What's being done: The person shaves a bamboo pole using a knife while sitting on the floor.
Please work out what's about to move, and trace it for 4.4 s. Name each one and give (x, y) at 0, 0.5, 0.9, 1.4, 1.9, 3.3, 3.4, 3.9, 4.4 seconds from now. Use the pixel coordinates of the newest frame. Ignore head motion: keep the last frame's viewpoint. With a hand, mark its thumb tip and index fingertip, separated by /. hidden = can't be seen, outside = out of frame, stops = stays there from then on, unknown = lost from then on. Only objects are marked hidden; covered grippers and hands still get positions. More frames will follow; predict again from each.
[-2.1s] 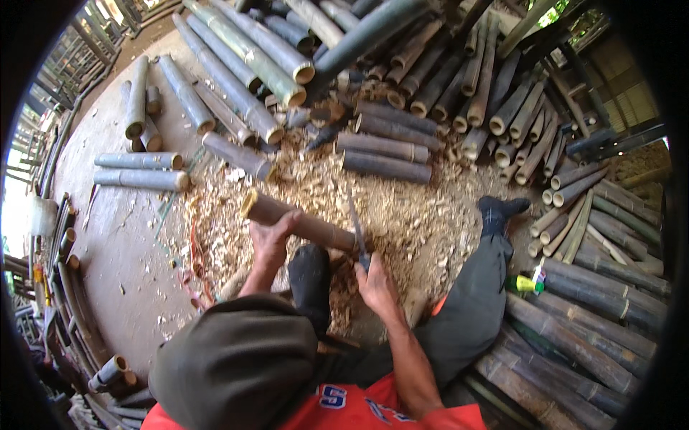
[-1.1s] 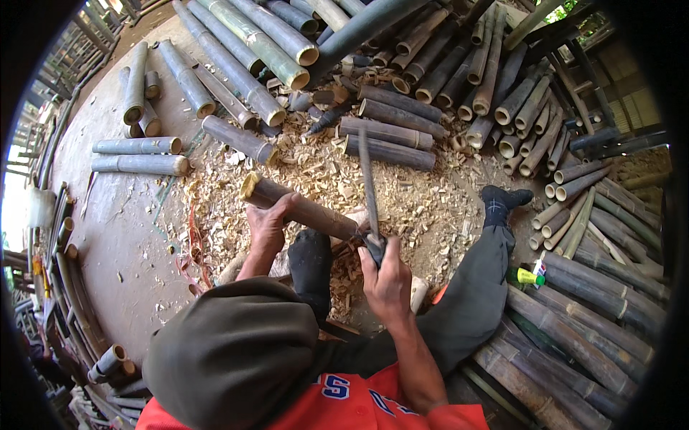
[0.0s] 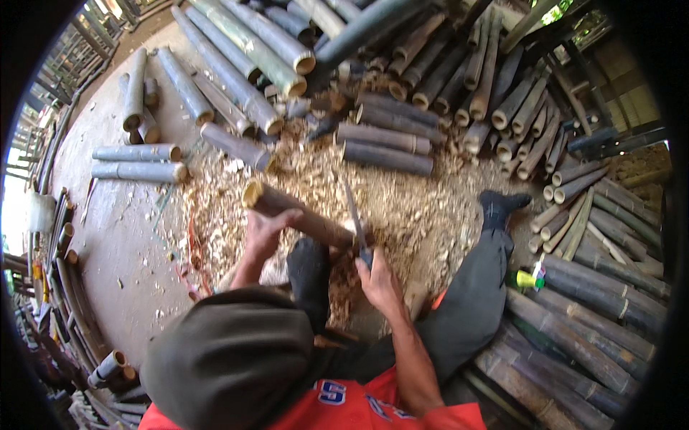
long knife with dark handle: (356, 224) (357, 218) (356, 224) (357, 222) (367, 222) (357, 218) (355, 219) (358, 208) (377, 205)
left hand: (296, 212)/(285, 191) (277, 199)/(273, 196) (298, 176)/(291, 176) (291, 186)/(284, 177) (284, 201)/(278, 187) (295, 201)/(283, 189) (292, 202)/(279, 191) (295, 205)/(283, 195) (301, 210)/(289, 199)

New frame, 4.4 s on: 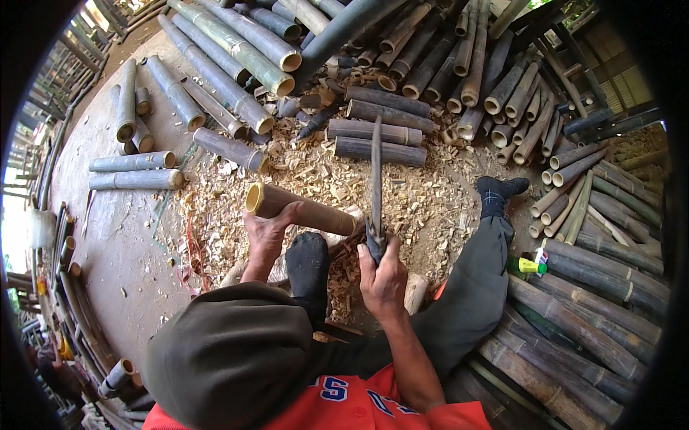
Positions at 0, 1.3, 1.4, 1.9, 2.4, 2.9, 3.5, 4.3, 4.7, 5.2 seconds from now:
long knife with dark handle: (377, 199) (372, 220) (356, 217) (358, 222) (352, 212) (352, 217) (365, 195) (363, 217) (356, 214) (349, 216)
light brown bamboo tube: (304, 212) (300, 212) (302, 210) (301, 214) (318, 220) (322, 227) (320, 222) (327, 230) (329, 221) (318, 227)
left hand: (300, 206)/(288, 196) (279, 205)/(272, 190) (281, 204)/(274, 189) (282, 214)/(270, 197) (311, 239)/(290, 207) (318, 236)/(300, 211) (316, 235)/(296, 210) (319, 246)/(304, 216) (327, 240)/(309, 214) (320, 233)/(298, 209)
right hand: (361, 250)/(376, 241) (357, 252)/(373, 244) (359, 255)/(375, 249) (358, 262)/(374, 257) (351, 255)/(364, 252) (355, 255)/(372, 249) (361, 255)/(375, 242) (358, 262)/(381, 250) (359, 254)/(374, 246) (353, 256)/(369, 251)

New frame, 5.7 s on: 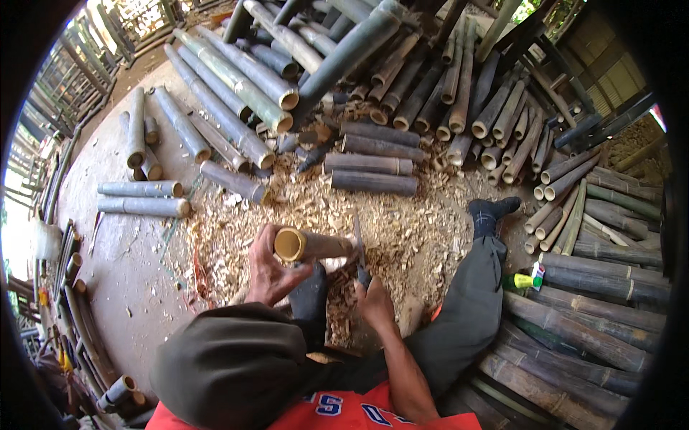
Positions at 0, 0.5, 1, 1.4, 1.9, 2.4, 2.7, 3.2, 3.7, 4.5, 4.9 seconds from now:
long knife with dark handle: (361, 247) (372, 223) (342, 244) (379, 240) (384, 255) (378, 263) (378, 263) (378, 259) (376, 260) (360, 247) (344, 249)
light brown bamboo tube: (315, 246) (311, 252) (314, 248) (289, 238) (357, 241) (376, 144) (357, 102) stops
dark bamboo tube: (375, 182) (375, 182) (375, 182) (375, 182) (375, 182) (375, 182) (375, 182) (375, 182) (371, 200) (293, 236) (292, 242)
left hand: (305, 262)/(291, 238) (307, 266)/(286, 238) (317, 263)/(294, 240) (299, 244)/(279, 223) (331, 254)/(332, 247) (335, 276)/(329, 266) (333, 278)/(329, 269) (338, 260)/(334, 248) (367, 208)/(371, 188) (278, 214)/(274, 216) (275, 220)/(271, 223)
right hand: (356, 283)/(369, 282) (355, 274)/(368, 268) (353, 279)/(365, 272) (373, 276)/(389, 270) (354, 286)/(373, 261) (390, 174)/(403, 143) (398, 119)/(414, 104) (368, 288)/(387, 280) (363, 286)/(384, 277) (360, 279)/(371, 265) (349, 276)/(363, 273)

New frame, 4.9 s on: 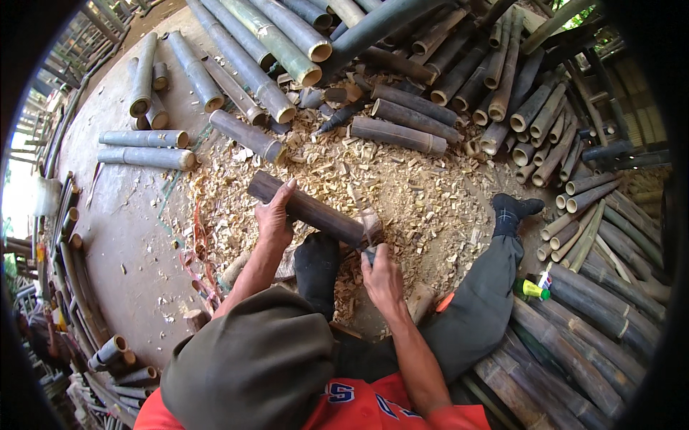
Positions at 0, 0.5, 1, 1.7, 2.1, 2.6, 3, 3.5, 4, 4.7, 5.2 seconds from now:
long knife with dark handle: (363, 226) (377, 216) (374, 211) (374, 218) (366, 218) (379, 224) (380, 222) (371, 219) (364, 215) (370, 227) (375, 212)
dark bamboo tube: (307, 210) (308, 208) (305, 214) (307, 211) (308, 216) (311, 217) (309, 210) (314, 211) (304, 215) (318, 219) (305, 210)
left hand: (290, 183)/(284, 184) (296, 192)/(292, 185) (289, 195)/(282, 191) (290, 196)/(281, 190) (296, 199)/(290, 191) (293, 210)/(288, 200) (292, 197)/(287, 190) (300, 206)/(295, 183) (286, 199)/(280, 187) (306, 203)/(297, 186) (286, 197)/(278, 192)

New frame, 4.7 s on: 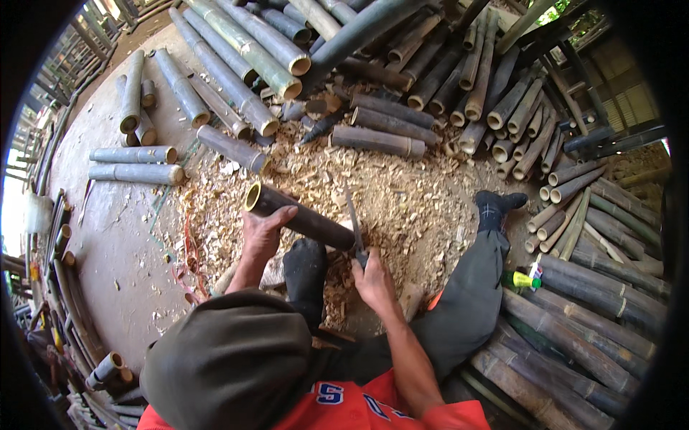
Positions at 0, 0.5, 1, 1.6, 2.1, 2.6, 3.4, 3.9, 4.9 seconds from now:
long knife with dark handle: (354, 226) (358, 210) (374, 210) (355, 218) (351, 215) (365, 224) (362, 231) (365, 231) (353, 218)
dark bamboo tube: (303, 219) (290, 213) (298, 210) (297, 210) (291, 220) (293, 220) (269, 176) (286, 165) (297, 219)
left hand: (291, 205)/(281, 190) (271, 201)/(263, 197) (281, 202)/(272, 191) (276, 206)/(268, 187) (270, 216)/(261, 197) (272, 212)/(261, 199) (293, 186)/(281, 154) (294, 173)/(283, 148) (276, 196)/(271, 195)
right hand: (357, 252)/(371, 248) (354, 253)/(369, 248) (356, 249)/(370, 244) (354, 247)/(369, 243) (348, 256)/(363, 251) (352, 257)/(366, 248) (361, 262)/(374, 258) (359, 262)/(369, 264) (355, 252)/(370, 250)

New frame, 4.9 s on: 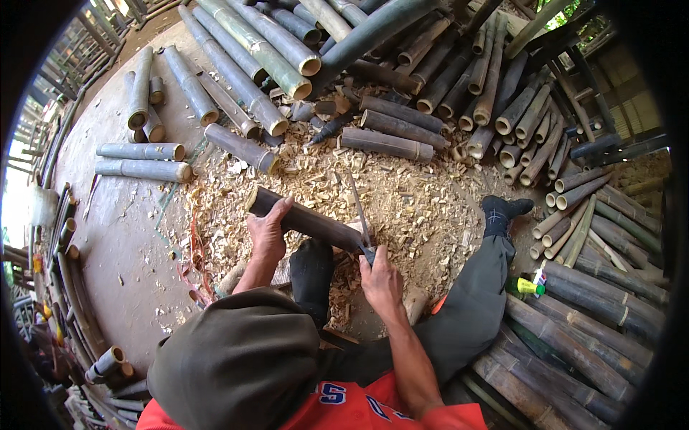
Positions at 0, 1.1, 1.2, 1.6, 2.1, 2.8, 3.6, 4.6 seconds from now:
left hand: (286, 197)/(281, 195) (291, 203)/(285, 198) (291, 205)/(284, 199) (288, 213)/(283, 204) (285, 203)/(276, 200) (280, 205)/(274, 200) (278, 198)/(267, 196) (293, 202)/(285, 193)

